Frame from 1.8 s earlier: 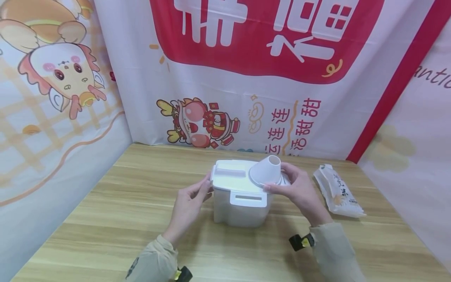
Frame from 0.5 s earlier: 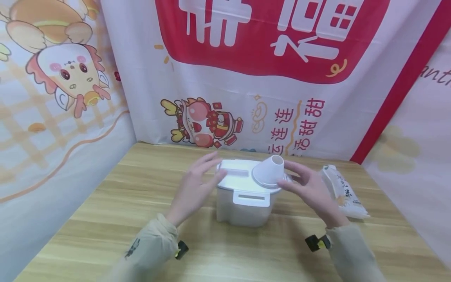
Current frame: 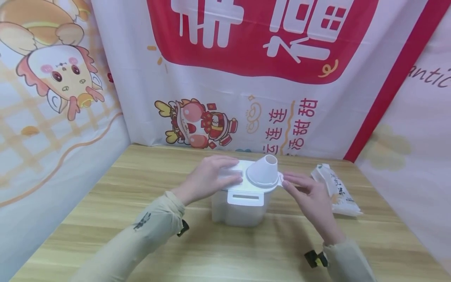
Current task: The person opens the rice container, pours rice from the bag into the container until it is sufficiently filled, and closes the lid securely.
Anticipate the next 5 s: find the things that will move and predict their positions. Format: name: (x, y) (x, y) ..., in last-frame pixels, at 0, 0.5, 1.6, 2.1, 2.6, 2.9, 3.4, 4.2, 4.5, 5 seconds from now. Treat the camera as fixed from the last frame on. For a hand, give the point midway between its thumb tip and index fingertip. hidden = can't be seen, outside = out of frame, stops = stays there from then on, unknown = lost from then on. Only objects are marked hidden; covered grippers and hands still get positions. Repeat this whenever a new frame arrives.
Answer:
right hand: (278, 178) (276, 181) (277, 185) stops

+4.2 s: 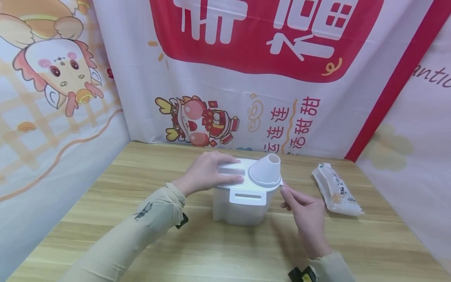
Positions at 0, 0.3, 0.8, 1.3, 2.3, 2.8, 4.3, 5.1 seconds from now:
left hand: (238, 170) (238, 170) (238, 170) (238, 170) (221, 154) (203, 156) (201, 173) (203, 172)

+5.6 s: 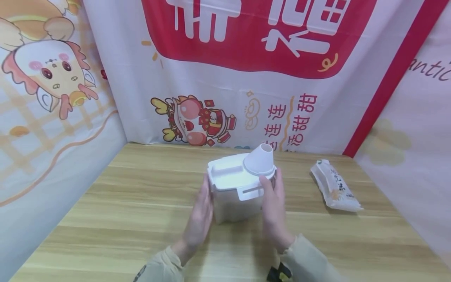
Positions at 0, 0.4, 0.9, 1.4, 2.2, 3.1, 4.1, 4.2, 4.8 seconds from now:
left hand: (201, 176) (198, 171) (197, 164) (202, 170) (212, 179) (213, 181) stops
right hand: (269, 168) (270, 168) (267, 165) (264, 156) (260, 146) (271, 154) (264, 176) stops

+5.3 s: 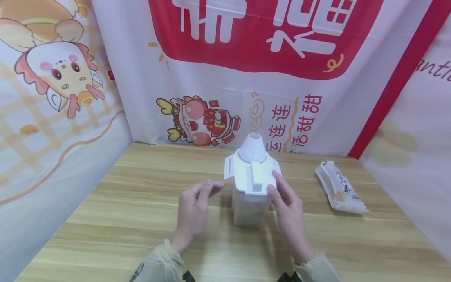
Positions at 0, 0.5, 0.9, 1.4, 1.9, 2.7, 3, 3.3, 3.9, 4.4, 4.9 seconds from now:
left hand: (215, 180) (220, 168) (223, 169) (224, 171) (226, 171) stops

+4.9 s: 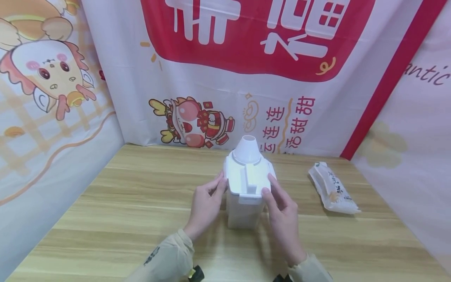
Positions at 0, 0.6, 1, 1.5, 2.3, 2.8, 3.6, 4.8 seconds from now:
left hand: (223, 174) (223, 175) (223, 175) (223, 175) (227, 180) (226, 171) (232, 180) (232, 184)

